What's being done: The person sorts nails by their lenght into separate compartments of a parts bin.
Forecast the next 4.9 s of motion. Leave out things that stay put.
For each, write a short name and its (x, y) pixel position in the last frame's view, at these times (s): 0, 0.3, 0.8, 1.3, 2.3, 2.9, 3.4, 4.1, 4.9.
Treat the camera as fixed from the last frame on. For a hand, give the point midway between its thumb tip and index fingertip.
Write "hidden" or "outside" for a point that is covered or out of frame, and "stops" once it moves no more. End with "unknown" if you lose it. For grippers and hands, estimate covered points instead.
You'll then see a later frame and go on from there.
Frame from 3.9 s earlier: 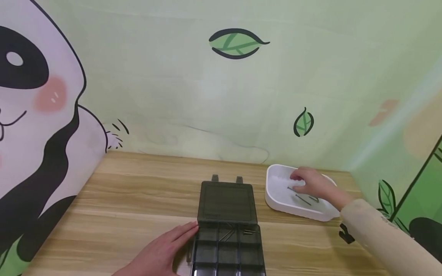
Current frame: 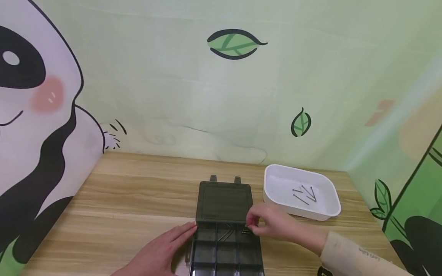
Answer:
right hand: (245, 219) (246, 222) (247, 220) (256, 212) (276, 190) (285, 181) (288, 179) (287, 185) (287, 189)

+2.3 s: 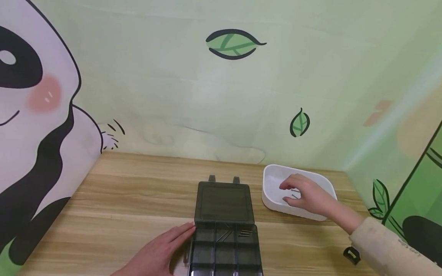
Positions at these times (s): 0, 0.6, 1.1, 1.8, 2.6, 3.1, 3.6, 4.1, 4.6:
short metal nail: (295, 191) (295, 191) (295, 191) (295, 191) (294, 192) (293, 186) (284, 183) (268, 193) (255, 215)
right hand: (275, 190) (284, 181) (287, 179) (286, 185) (286, 189) (285, 184) (277, 181) (265, 191) (252, 209)

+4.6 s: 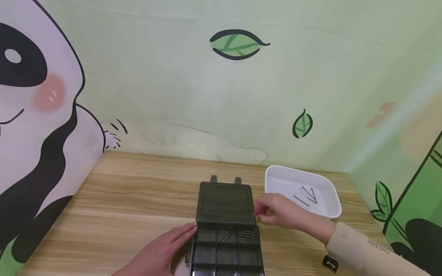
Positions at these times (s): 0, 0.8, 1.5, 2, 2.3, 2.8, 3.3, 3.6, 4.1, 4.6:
short metal nail: (258, 215) (244, 235) stops
right hand: (254, 209) (246, 225) (254, 219) (268, 207) (274, 200) (283, 189) (288, 187) (290, 189) (289, 194) (288, 197)

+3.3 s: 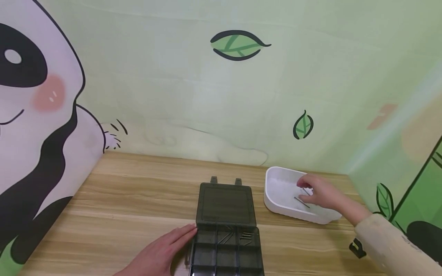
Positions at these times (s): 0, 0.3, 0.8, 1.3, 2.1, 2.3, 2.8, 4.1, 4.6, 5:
long metal nail: (302, 202) (302, 202) (302, 202) (299, 201) (297, 201) (295, 197) (281, 188) (240, 213) (230, 228) (229, 232)
right hand: (288, 189) (290, 190) (289, 195) (289, 198) (290, 197) (288, 194) (276, 185) (238, 209) (229, 222) (227, 224)

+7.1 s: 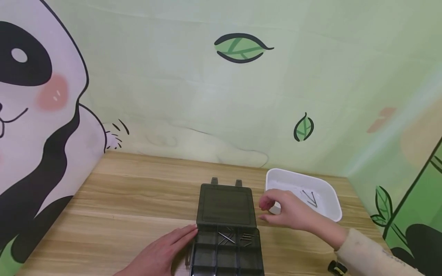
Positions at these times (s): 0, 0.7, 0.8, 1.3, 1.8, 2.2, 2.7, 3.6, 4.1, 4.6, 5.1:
right hand: (255, 207) (271, 195) (273, 193) (285, 185) (291, 184) (293, 187) (295, 191) (294, 191) (295, 194) (294, 194) (295, 187)

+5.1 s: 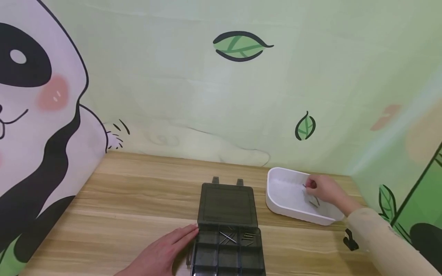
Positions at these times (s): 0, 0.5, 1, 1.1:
long metal nail: (306, 187) (292, 185) (266, 196) (260, 198)
right hand: (297, 186) (284, 181) (261, 191) (256, 195)

